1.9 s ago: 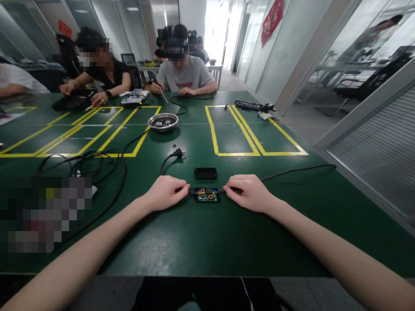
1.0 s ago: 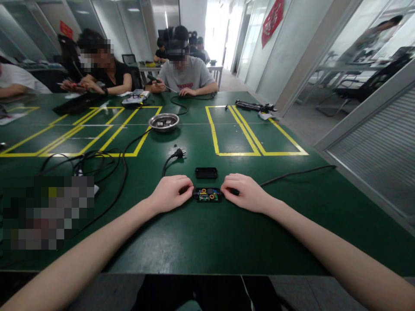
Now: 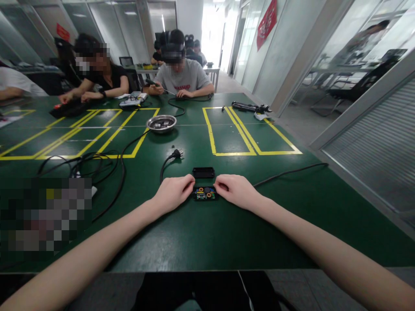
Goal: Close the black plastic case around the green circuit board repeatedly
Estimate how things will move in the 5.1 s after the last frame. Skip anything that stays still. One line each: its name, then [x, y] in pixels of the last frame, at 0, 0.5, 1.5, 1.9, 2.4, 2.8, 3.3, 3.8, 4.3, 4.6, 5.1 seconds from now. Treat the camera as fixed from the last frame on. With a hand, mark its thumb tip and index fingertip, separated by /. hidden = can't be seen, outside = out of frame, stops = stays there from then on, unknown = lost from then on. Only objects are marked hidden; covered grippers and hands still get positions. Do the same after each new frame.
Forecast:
black plastic case lid: [204, 172] [204, 174] [205, 180] [205, 182] [205, 182] [205, 183] [204, 189] [205, 189] [207, 192] [207, 193] [209, 195]
left hand: [191, 184]/[192, 187] [201, 204]/[199, 181] [199, 204]/[201, 173] [200, 205]/[201, 177] [199, 204]/[202, 175] [199, 204]/[201, 179] [200, 204]/[195, 193] [202, 198]/[196, 192] [201, 197]/[204, 189] [204, 201]/[204, 192] [209, 204]/[203, 193]
right hand: [215, 186]/[220, 192] [216, 181]/[210, 180] [216, 180]/[211, 177] [215, 184]/[211, 179] [216, 182]/[211, 178] [216, 187]/[211, 180] [218, 197]/[212, 193] [218, 198]/[205, 189] [214, 196]/[203, 188] [210, 200]/[204, 191] [208, 204]/[204, 192]

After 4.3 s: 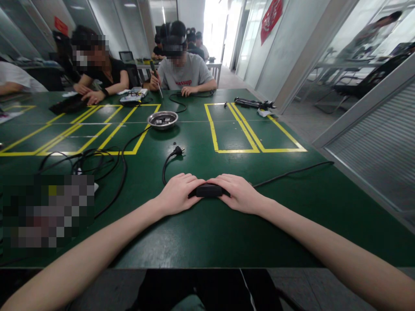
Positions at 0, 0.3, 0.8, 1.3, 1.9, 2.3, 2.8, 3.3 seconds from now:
left hand: [203, 195]/[205, 186] [206, 198]/[205, 189] [211, 202]/[205, 191] [208, 200]/[206, 190] stops
right hand: [216, 193]/[205, 185] [212, 197]/[205, 189] [210, 202]/[206, 189] [211, 202]/[209, 190] [215, 193]/[204, 186] [211, 197]/[211, 189] [210, 197]/[208, 186] [210, 203]/[197, 187]

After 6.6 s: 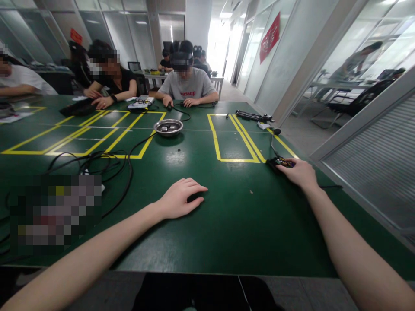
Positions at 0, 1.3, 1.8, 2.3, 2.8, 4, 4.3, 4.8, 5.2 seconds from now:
black plastic case base: [272, 165] [215, 225] [214, 216] [213, 212] [213, 212] [213, 212] [214, 216] [214, 205] [214, 205]
green circuit board with black power cord: [283, 162] [216, 207] [215, 201] [212, 198] [211, 195] [213, 208] [210, 212] [213, 198] [212, 199]
left hand: [202, 199]/[208, 193] [207, 218]/[206, 192] [205, 204]/[206, 203] [201, 197]/[202, 199] [201, 195]/[201, 195] [200, 204]/[200, 206] [196, 209]/[195, 211] [196, 200]/[199, 198] [195, 202]/[195, 200]
right hand: [275, 165]/[279, 163] [216, 221]/[208, 200] [214, 206]/[207, 187] [214, 204]/[208, 187] [211, 203]/[209, 184] [229, 204]/[225, 205] [227, 209]/[224, 210] [228, 197]/[226, 197] [228, 199]/[228, 200]

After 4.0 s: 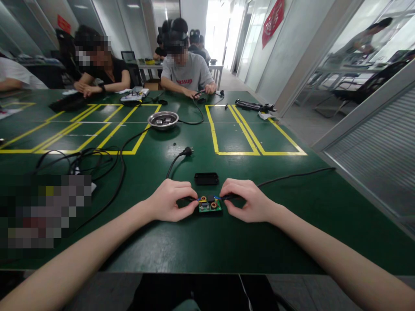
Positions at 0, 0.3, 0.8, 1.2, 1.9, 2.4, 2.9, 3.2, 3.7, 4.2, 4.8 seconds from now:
black plastic case base: [209, 213] [209, 214] [210, 202] [209, 202] [209, 203] [209, 203] [209, 203] [209, 204] [209, 203] [209, 203] [209, 199]
green circuit board with black power cord: [209, 205] [207, 208] [209, 193] [209, 195] [209, 198] [209, 198] [208, 198] [209, 198] [208, 198] [208, 197] [208, 194]
left hand: [196, 201]/[196, 203] [192, 205]/[191, 208] [192, 196]/[195, 195] [191, 198]/[192, 197] [191, 200]/[191, 200] stops
right hand: [226, 200]/[222, 201] [225, 205]/[221, 206] [226, 192]/[223, 192] [226, 194]/[225, 196] [225, 196]/[229, 201] [225, 196]/[229, 201] [223, 198]/[226, 202] [223, 197]/[226, 201] [224, 198]/[227, 203] [224, 199]/[226, 204] [224, 196]/[223, 200]

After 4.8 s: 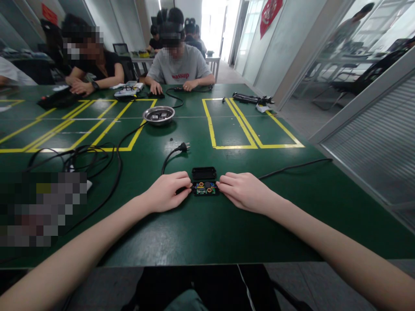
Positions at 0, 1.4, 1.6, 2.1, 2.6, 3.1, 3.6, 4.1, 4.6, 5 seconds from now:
black plastic case lid: [204, 173] [205, 174] [205, 175] [205, 178] [205, 186] [206, 187] [208, 189] [209, 190] [210, 190] [201, 186]
left hand: [190, 189]/[187, 195] [195, 196]/[201, 167] [196, 197]/[201, 169] [196, 196]/[199, 178] [197, 197]/[201, 187] [198, 197]/[202, 188] [201, 200]/[203, 188] [206, 197]/[200, 191] [209, 198]/[200, 191] [208, 193]/[199, 197]
right hand: [222, 190]/[221, 194] [215, 180]/[207, 170] [215, 181]/[208, 170] [215, 182]/[210, 178] [216, 197]/[208, 189] [218, 198]/[209, 187] [215, 194]/[204, 186] [210, 198]/[205, 188] [210, 198]/[206, 188] [218, 189]/[202, 186]

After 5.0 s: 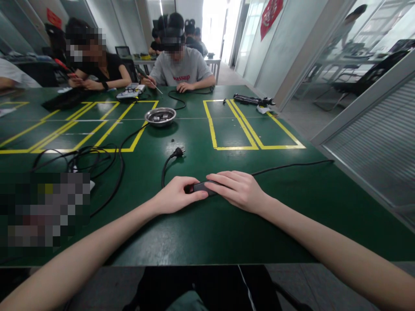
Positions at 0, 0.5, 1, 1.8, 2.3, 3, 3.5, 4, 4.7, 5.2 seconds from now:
black plastic case lid: [202, 187] [206, 187] [208, 188] [206, 185] [215, 187] [209, 187] [268, 129] [273, 137] [279, 143] hidden
black plastic case base: [210, 193] [206, 193] [208, 194] [207, 191] [215, 193] [208, 193] [267, 133] [271, 140] [278, 146] hidden
green circuit board with black power cord: [205, 188] [206, 189] [208, 190] [207, 188] [215, 190] [209, 190] [268, 130] [273, 138] [279, 144] hidden
left hand: [210, 194]/[200, 198] [206, 195]/[203, 186] [208, 195]/[205, 187] [203, 195]/[202, 184] [207, 195]/[214, 180] [206, 197]/[211, 179] [205, 197]/[209, 182] [203, 198]/[208, 186] stops
right hand: [219, 189]/[203, 187] [211, 193]/[206, 185] [209, 198]/[207, 185] [213, 195]/[208, 184] [215, 185]/[210, 183] [212, 195]/[211, 189] [268, 136]/[275, 138] [273, 141]/[278, 141] [278, 146]/[285, 146] unknown

